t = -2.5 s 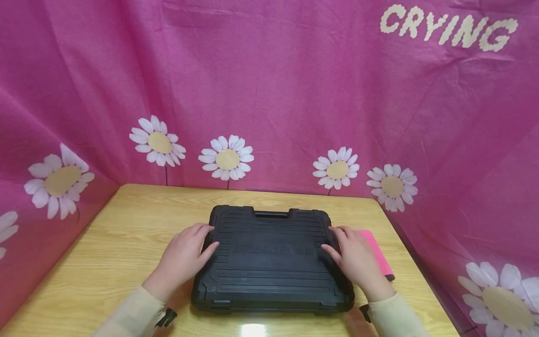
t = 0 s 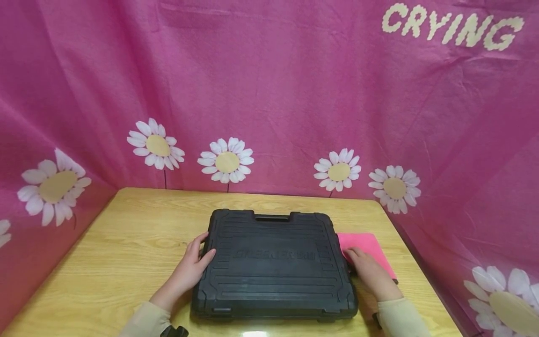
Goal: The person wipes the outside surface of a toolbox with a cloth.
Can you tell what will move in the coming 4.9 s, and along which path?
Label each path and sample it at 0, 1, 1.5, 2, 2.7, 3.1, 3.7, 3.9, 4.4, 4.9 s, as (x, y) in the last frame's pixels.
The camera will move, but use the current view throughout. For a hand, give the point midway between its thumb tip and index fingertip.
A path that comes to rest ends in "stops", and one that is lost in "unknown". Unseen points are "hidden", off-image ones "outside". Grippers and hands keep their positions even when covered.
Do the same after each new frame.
folded pink cloth with black trim: (367, 256) (366, 255) (362, 249) (351, 233) (309, 221) (278, 221) (255, 219) (252, 218) (247, 221) (248, 232)
right hand: (348, 253) (351, 255) (365, 240) (360, 221) (314, 209) (279, 212) (254, 210) (246, 212) (239, 226) (238, 242)

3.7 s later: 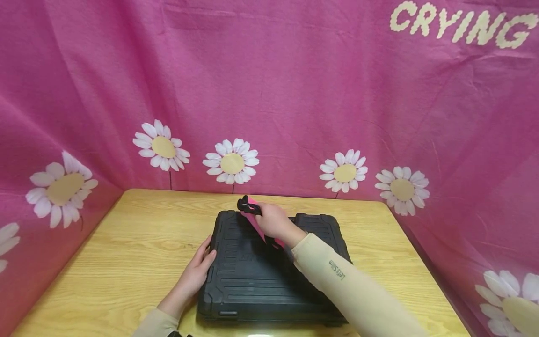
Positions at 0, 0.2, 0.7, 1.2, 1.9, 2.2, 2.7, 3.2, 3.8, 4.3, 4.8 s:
folded pink cloth with black trim: (261, 221) (258, 220) (253, 223) (254, 234) (256, 265) (256, 276) (257, 288) (258, 294) (257, 287) (260, 259) (262, 240)
right hand: (259, 212) (252, 213) (244, 228) (244, 244) (243, 276) (242, 292) (239, 311) (238, 319) (245, 304) (252, 267) (257, 249)

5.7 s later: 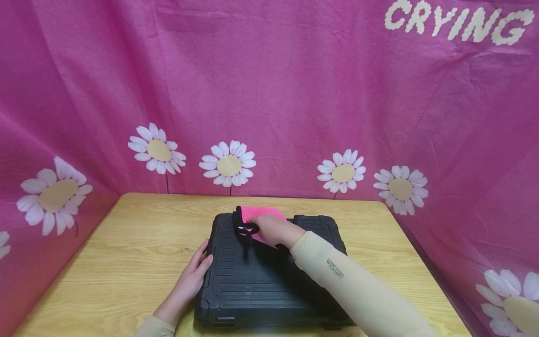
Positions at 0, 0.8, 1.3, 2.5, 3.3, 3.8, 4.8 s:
folded pink cloth with black trim: (262, 227) (264, 221) (264, 227) (271, 279) (276, 298) (275, 296) (279, 243)
right hand: (256, 230) (258, 224) (256, 230) (260, 297) (258, 322) (261, 316) (277, 252)

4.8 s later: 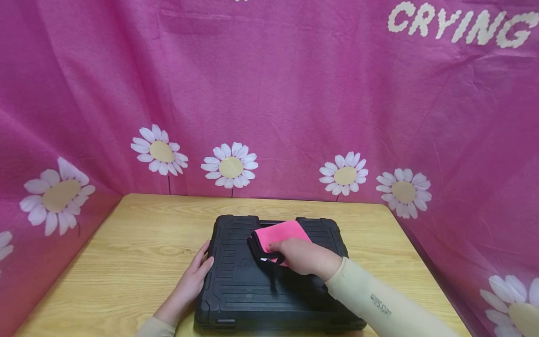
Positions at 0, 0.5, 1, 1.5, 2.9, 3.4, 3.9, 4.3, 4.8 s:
folded pink cloth with black trim: (280, 245) (283, 237) (285, 230) (289, 229) (299, 284) (302, 298) (304, 304) (304, 301) (306, 293)
right hand: (278, 254) (280, 244) (283, 234) (282, 234) (286, 307) (287, 320) (289, 326) (285, 319) (295, 300)

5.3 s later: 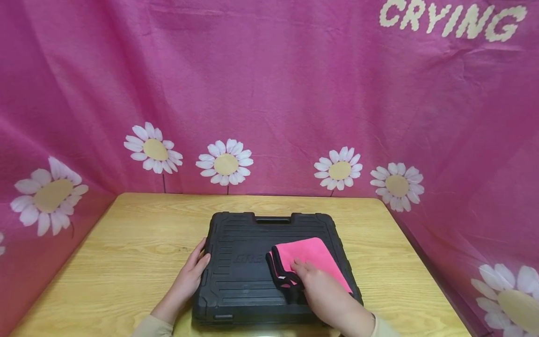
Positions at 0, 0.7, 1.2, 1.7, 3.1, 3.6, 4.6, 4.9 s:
folded pink cloth with black trim: (308, 268) (309, 244) (313, 229) (316, 221) (317, 221) (318, 228) (325, 275) (327, 288)
right hand: (298, 267) (301, 249) (306, 236) (306, 225) (304, 221) (304, 231) (308, 289) (306, 302)

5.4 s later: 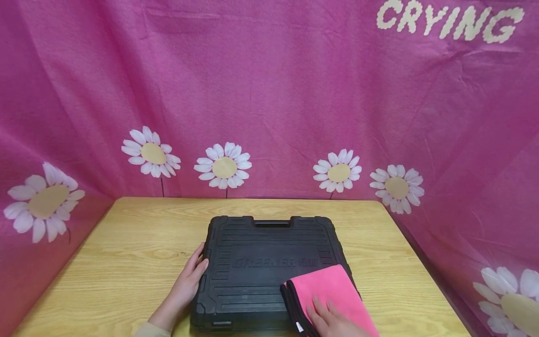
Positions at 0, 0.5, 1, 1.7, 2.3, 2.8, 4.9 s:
folded pink cloth with black trim: (328, 303) (329, 302) (325, 283) (322, 249) (324, 229) (324, 224) (342, 276)
right hand: (306, 317) (306, 314) (314, 298) (317, 252) (319, 233) (322, 226) (330, 284)

